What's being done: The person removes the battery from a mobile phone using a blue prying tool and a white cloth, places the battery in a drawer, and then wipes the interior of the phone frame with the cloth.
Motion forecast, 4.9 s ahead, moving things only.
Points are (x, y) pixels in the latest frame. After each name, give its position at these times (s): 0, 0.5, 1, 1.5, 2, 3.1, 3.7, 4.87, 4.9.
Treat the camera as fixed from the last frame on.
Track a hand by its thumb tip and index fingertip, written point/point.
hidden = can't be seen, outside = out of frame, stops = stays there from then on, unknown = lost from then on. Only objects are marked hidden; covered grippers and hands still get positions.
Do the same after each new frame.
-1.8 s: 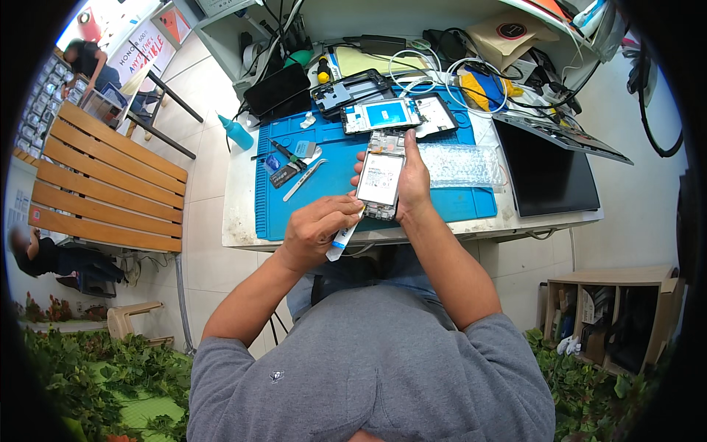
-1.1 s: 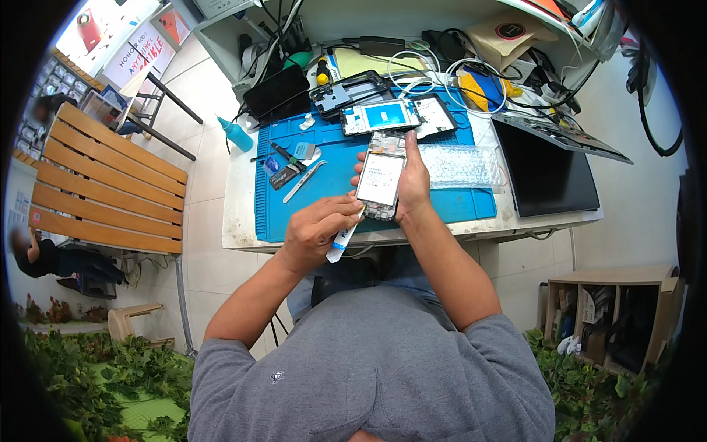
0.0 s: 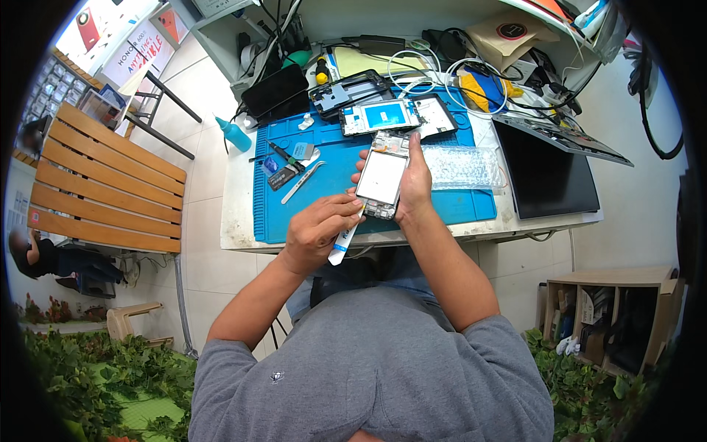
blue and white prying tool: (345, 241) (347, 241) (340, 207) (345, 236) (348, 236) (351, 239) (348, 232) (319, 174) (317, 172)
left hand: (359, 225)/(356, 220) (358, 222)/(356, 218) (354, 216)/(353, 204) (360, 222)/(357, 216) (363, 228)/(359, 216) (365, 229)/(366, 218) (361, 224)/(363, 212) (337, 169)/(330, 159) (336, 167)/(330, 158)
right hand: (421, 136)/(370, 147) (421, 137)/(370, 146) (415, 131)/(363, 147) (420, 133)/(367, 144) (425, 135)/(368, 145) (425, 135)/(365, 146) (426, 135)/(367, 142) (415, 139)/(400, 136) (421, 140)/(401, 134)

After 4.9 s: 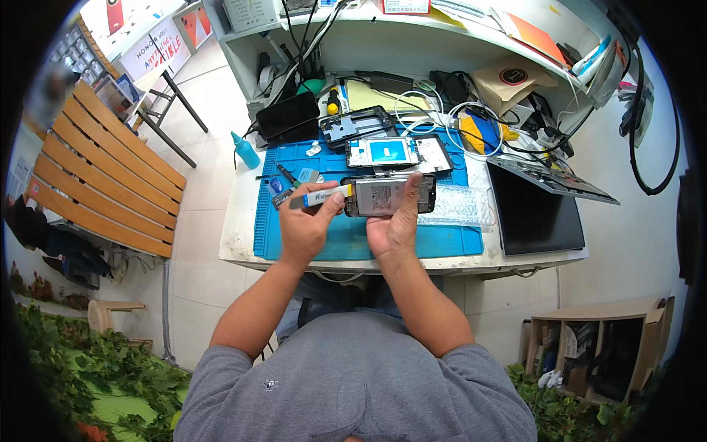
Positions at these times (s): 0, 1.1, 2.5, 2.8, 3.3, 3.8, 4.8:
opened phone frame: (388, 197) (379, 184) (379, 200) (383, 198) (371, 209) (359, 211) (338, 211)
flat silver phone battery: (382, 197) (377, 185) (377, 202) (380, 203) (374, 211) (366, 207) (373, 218)
blue and white prying tool: (321, 198) (310, 206) (330, 224) (328, 257) (303, 189) (292, 191) (292, 191)
left hand: (339, 195)/(333, 186) (336, 203)/(333, 194) (350, 226)/(344, 217) (354, 239)/(350, 234) (320, 203)/(300, 166) (357, 243)/(358, 173) (337, 216)/(347, 191)
right hand: (419, 177)/(400, 170) (378, 181)/(375, 181) (380, 196)/(376, 190) (380, 195)/(375, 189) (368, 208)/(376, 182) (355, 221)/(369, 176) (369, 215)/(369, 193)

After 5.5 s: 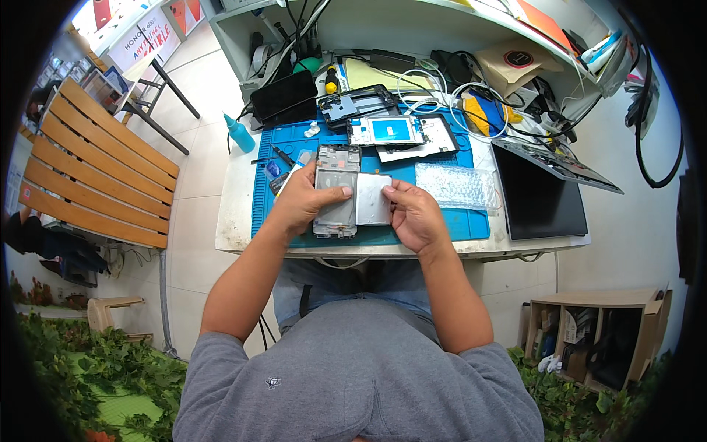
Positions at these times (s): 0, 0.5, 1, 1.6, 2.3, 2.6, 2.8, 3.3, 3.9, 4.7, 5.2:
opened phone frame: (337, 191) (345, 192) (354, 193) (328, 187) (302, 167) (301, 153) (310, 157) (319, 156) (305, 137) stops
flat silver phone battery: (373, 200) (379, 202) (383, 204) (432, 207) (433, 203) (454, 209) (456, 215) (468, 219) (462, 208) (410, 192) (381, 201)
left hand: (351, 191)/(345, 168) (359, 192)/(354, 166) (367, 194)/(363, 164) (346, 187)/(337, 158) (309, 165)/(306, 128) (298, 151)/(300, 121) (298, 153)/(303, 128) (307, 160)/(311, 133) (295, 134)/(290, 117) (390, 197)/(391, 185) (342, 284)/(345, 264)
right hand: (386, 186)/(373, 181) (390, 191)/(371, 180) (394, 192)/(374, 176) (438, 177)/(429, 191) (475, 166)/(404, 150) (496, 175)/(426, 157) (495, 179)/(433, 165) (502, 184)/(446, 174) (492, 170)/(440, 166) (467, 175)/(429, 174) (474, 257)/(469, 266)

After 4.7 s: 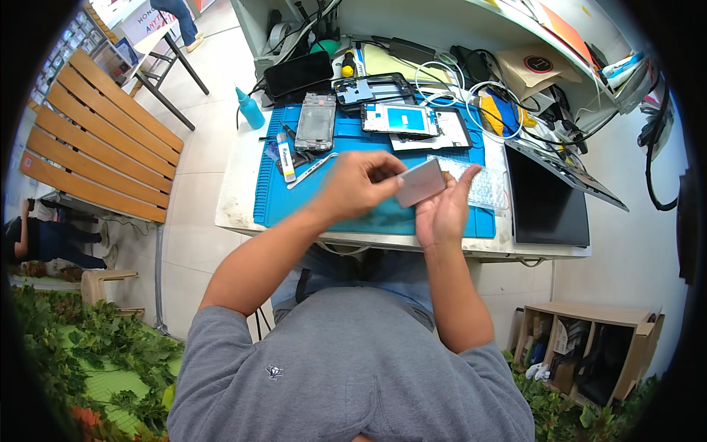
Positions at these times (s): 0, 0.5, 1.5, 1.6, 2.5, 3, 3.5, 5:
flat silver phone battery: (421, 183) (392, 189) stops
small white cloth: hidden hidden (283, 290) (283, 290) (293, 289) (281, 244) (307, 236) (399, 188)
white desk drawer: (349, 244) (349, 244) (343, 268) stops
left hand: (401, 186)/(402, 174) (344, 271)/(348, 250) (353, 336)/(346, 315) (340, 336)/(337, 320) (281, 294)/(286, 287) (268, 229)/(269, 224) (297, 219)/(301, 202) (379, 247)/(389, 202)
right hand: (480, 173)/(441, 167) (479, 256)/(472, 264) (434, 298)/(436, 298) (432, 299)/(436, 303) (355, 302)/(368, 298) (382, 266)/(384, 259) (326, 240)/(321, 237) (412, 201)/(407, 171)

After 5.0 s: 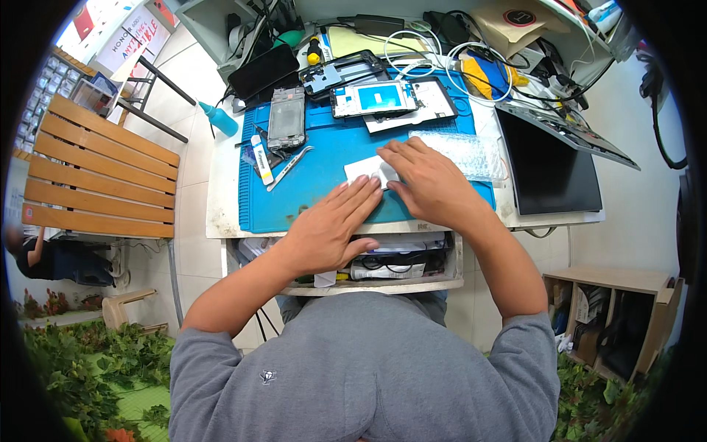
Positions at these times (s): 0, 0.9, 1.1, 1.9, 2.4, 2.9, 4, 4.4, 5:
opened phone frame: (286, 117) (286, 117) (286, 117) (286, 117) (286, 117) (286, 117) (260, 137) (343, 178) (362, 185)
flat silver phone battery: (370, 173) (380, 191) (381, 192) (366, 186) (369, 185) (372, 184) (457, 154) (452, 155) (452, 146)
small white cloth: (382, 172) (371, 183) (382, 170) (326, 205) (286, 206) stops
left hand: (368, 238)/(371, 189) (360, 204)/(366, 177) (387, 236)/(385, 179) (324, 222)/(326, 214) (270, 189)/(273, 177) (275, 135)/(266, 146) (238, 150)/(242, 151) (315, 159)/(319, 161) (340, 160)/(337, 163)
right hand: (397, 185)/(385, 153) (395, 218)/(402, 178) (404, 213)/(412, 175) (389, 212)/(390, 172) (390, 209)/(395, 175) (392, 206)/(398, 173) (462, 179)/(479, 154) (465, 178)/(475, 150) (419, 195)/(418, 164)

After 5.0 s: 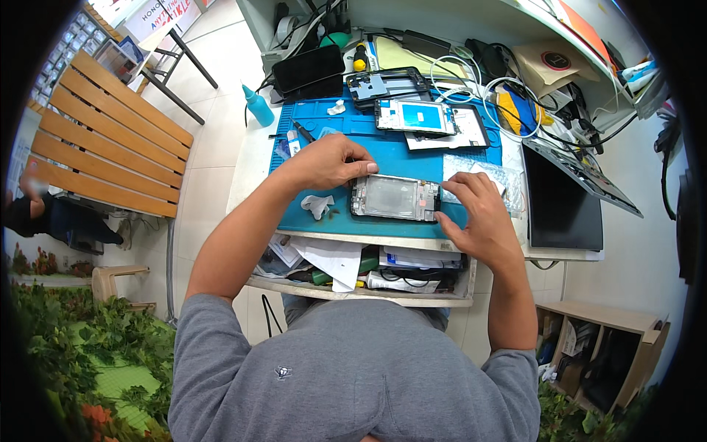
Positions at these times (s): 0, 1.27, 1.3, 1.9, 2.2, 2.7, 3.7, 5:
light blue squeeze bottle: (258, 107) (258, 107) (258, 107) (258, 107) (258, 107) (258, 107) (258, 107) (373, 175)
left hand: (375, 170)/(369, 172) (326, 169)/(329, 161) (329, 170)/(333, 163) (350, 185)/(353, 175) (336, 188)/(339, 178) (340, 192)/(342, 180) (261, 105)/(238, 94) (371, 188)/(377, 164)
right hand: (446, 215)/(450, 186) (470, 201)/(470, 196) (468, 202)/(468, 197) (423, 192)/(425, 186) (422, 190)/(423, 185) (424, 182)/(426, 180) (427, 179)/(430, 178) (421, 180)/(424, 178)

